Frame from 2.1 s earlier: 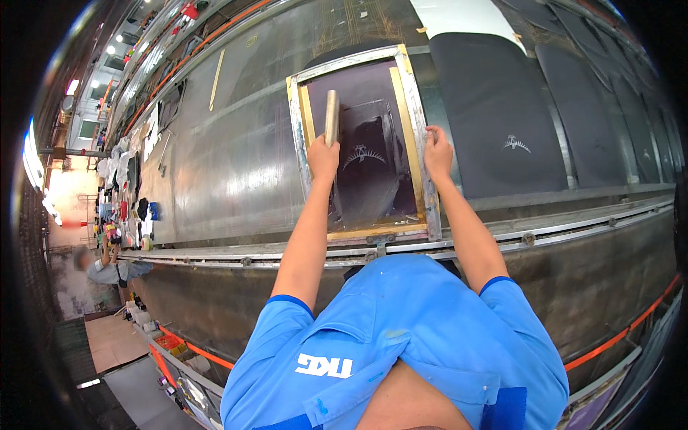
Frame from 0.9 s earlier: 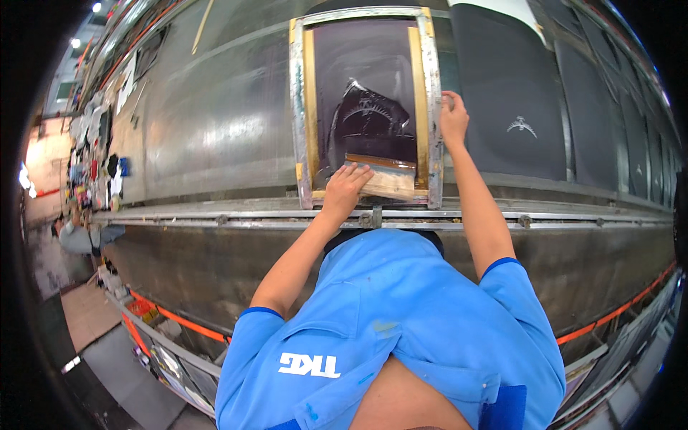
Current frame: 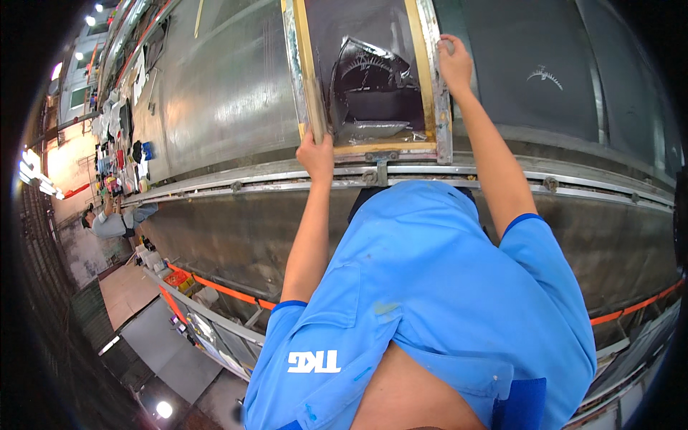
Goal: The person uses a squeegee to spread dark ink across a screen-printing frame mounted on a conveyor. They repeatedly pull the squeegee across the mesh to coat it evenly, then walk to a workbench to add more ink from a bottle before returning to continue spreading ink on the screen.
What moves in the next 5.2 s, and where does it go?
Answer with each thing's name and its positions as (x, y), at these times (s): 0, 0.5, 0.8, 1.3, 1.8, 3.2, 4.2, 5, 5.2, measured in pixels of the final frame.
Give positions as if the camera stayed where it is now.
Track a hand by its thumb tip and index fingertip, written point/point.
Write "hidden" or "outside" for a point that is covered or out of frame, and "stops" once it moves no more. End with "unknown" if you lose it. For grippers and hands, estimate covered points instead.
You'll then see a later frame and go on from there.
screen-printing frame with purple mesh and arched design: (368, 62) (361, 59) (335, 41) (172, 203) (191, 266) (152, 256) (140, 248) (134, 247) (130, 244)
wooden squeegee: (315, 110) (312, 108) (299, 99) (198, 240) (225, 287) (164, 267) (146, 261) (142, 255) (138, 254)
left hand: (326, 133)/(317, 125) (307, 114)/(303, 115) (284, 113)/(295, 112) (194, 254)/(207, 250) (224, 296)/(234, 290) (162, 272)/(172, 275) (145, 265)/(150, 266) (140, 257)/(144, 257) (136, 256)/(140, 256)
right hand: (440, 42)/(442, 37) (450, 44)/(448, 36) (442, 8)/outside (194, 138)/(201, 139) (178, 226)/(185, 226) (145, 229)/(148, 230) (140, 228)/(142, 228) (130, 233)/(131, 232) (127, 232)/(128, 231)

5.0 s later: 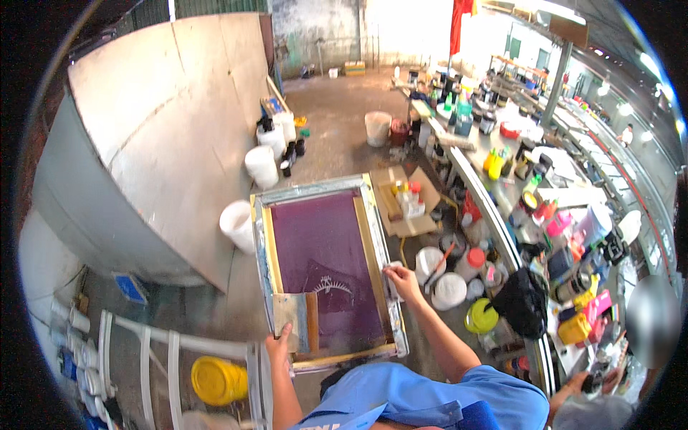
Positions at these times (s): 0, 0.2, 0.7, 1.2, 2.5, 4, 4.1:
screen-printing frame with purple mesh and arched design: (325, 271) (327, 222) (320, 161) (298, 138) (330, 88) (399, 84) (401, 84)
wooden squeegee: (296, 322) (289, 266) (293, 196) (276, 166) (308, 97) (394, 79) (396, 79)
left hand: (289, 323)/(284, 326) (285, 269)/(282, 275) (287, 192)/(284, 202) (274, 159)/(271, 173) (306, 93)/(306, 101) (394, 76)/(393, 80) (397, 76)/(395, 81)
right hand: (386, 269)/(385, 269) (381, 230)/(379, 232) (357, 163)/(359, 165) (323, 129)/(323, 130) (343, 86)/(344, 87) (397, 86)/(397, 87) (398, 87)/(399, 88)

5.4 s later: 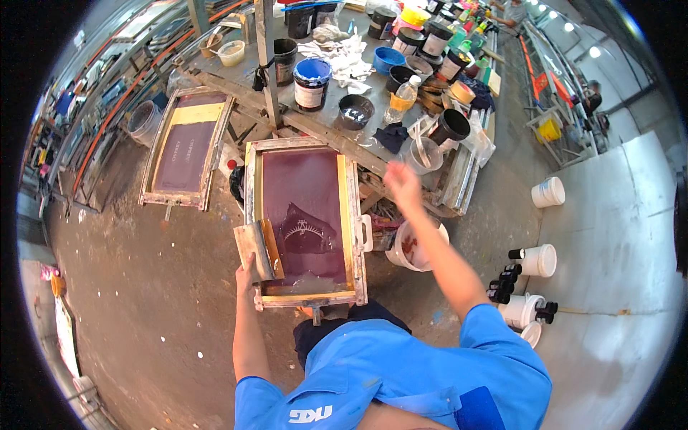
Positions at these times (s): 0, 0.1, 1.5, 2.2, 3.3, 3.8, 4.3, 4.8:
wooden squeegee: (258, 250) (256, 253) (331, 253) (262, 261) (326, 249) (265, 262) (319, 261) (289, 261)
clear plastic bottle with yellow label and white cap: (402, 100) (402, 100) (398, 275) (368, 280) (373, 280) (382, 290) (366, 288) (371, 285)
left hand: (251, 254)/(256, 257) (249, 255)/(251, 256) (336, 269)/(325, 269) (269, 276)/(260, 278) (331, 262)/(319, 263) (275, 273)/(265, 273) (319, 272)/(308, 272) (294, 275)/(283, 274)
right hand: (386, 176)/(389, 166) (403, 119)/(417, 108) (388, 277)/(403, 251) (372, 284)/(369, 265) (371, 285)/(381, 261) (380, 296)/(392, 272) (368, 294)/(372, 269) (374, 291)/(370, 269)

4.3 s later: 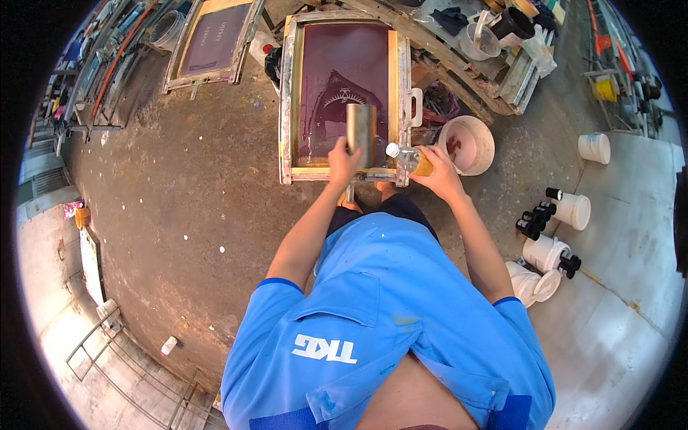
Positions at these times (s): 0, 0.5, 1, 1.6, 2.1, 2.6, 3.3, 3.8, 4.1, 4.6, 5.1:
wooden squeegee: (360, 134) (328, 130) (297, 127) (355, 150) (356, 172) (357, 174) (350, 149) (314, 144) (353, 123) (318, 127) (369, 127)
clear plastic bottle with yellow label and white cap: (413, 160) (417, 162) (395, 159) (425, 145) (438, 151) (436, 152) (435, 156) (444, 158) (444, 158) (447, 155) (412, 154)
left hand: (359, 146)/(347, 145) (331, 146)/(319, 144) (301, 140)/(289, 140) (335, 164)/(343, 145) (338, 182)/(351, 168) (340, 183)/(351, 170) (333, 164)/(341, 147) (303, 158)/(301, 143) (353, 143)/(345, 135) (320, 145)/(313, 139) (368, 145)/(360, 136)
right hand: (412, 174)/(419, 147) (417, 174)/(416, 149) (399, 165)/(397, 152) (419, 160)/(433, 136) (429, 163)/(446, 143) (426, 165)/(445, 145) (424, 167)/(443, 149) (433, 169)/(451, 152) (432, 169)/(451, 152) (435, 166)/(454, 148) (413, 169)/(418, 141)

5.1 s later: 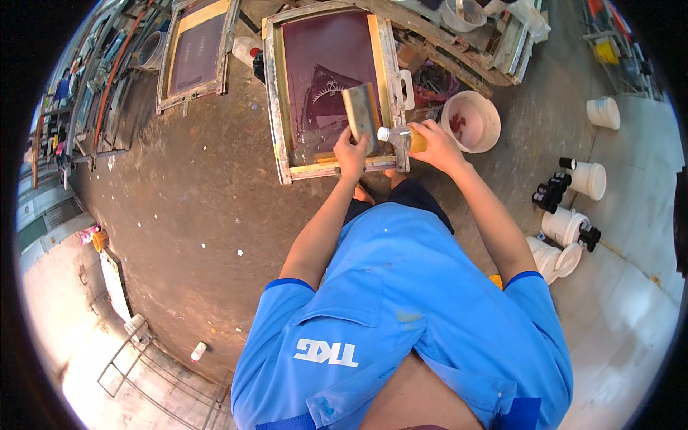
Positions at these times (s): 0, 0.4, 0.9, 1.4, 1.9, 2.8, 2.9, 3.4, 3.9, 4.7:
screen-printing frame with purple mesh and arched design: (333, 86) (333, 86) (333, 86) (333, 86) (333, 86) (333, 86) (333, 86) (333, 86) (333, 86) (324, 117)
wooden squeegee: (361, 116) (294, 126) (319, 125) (297, 130) (332, 126) (326, 129) (347, 125) (308, 142) (269, 141) (273, 158)
clear plastic bottle with yellow label and white cap: (409, 139) (397, 141) (387, 135) (404, 135) (402, 132) outside outside outside stops
left hand: (363, 135)/(354, 126) (297, 144)/(287, 137) (324, 140)/(315, 133) (304, 145)/(294, 139) (336, 142)/(329, 136) (334, 146)/(322, 139) (354, 143)/(343, 135) (316, 158)/(304, 154) (267, 146)/(268, 153) (253, 162)/(266, 167)
right hand: (412, 153)/(413, 125) (402, 148)/(392, 132) (393, 136)/(387, 125) (409, 144)/(399, 123) (406, 144)/(406, 123) outside outside outside (413, 2)/outside (413, 95)/(411, 93)

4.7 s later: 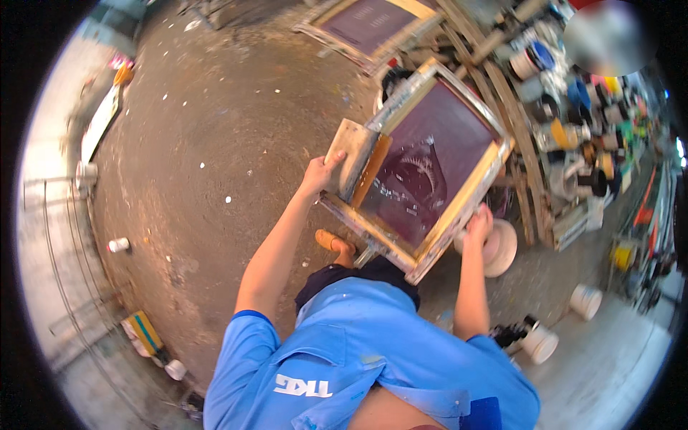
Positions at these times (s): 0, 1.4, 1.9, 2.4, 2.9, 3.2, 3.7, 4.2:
screen-printing frame with purple mesh and arched design: (417, 167) (187, 39) outside outside outside outside outside outside
wooden squeegee: (357, 162) (158, 103) outside outside outside outside outside outside
left hand: (343, 152)/(341, 163) (149, 100)/(162, 100) outside outside outside outside outside outside
right hand: (485, 204)/(483, 200) (227, 13)/(227, 14) outside outside outside outside outside outside

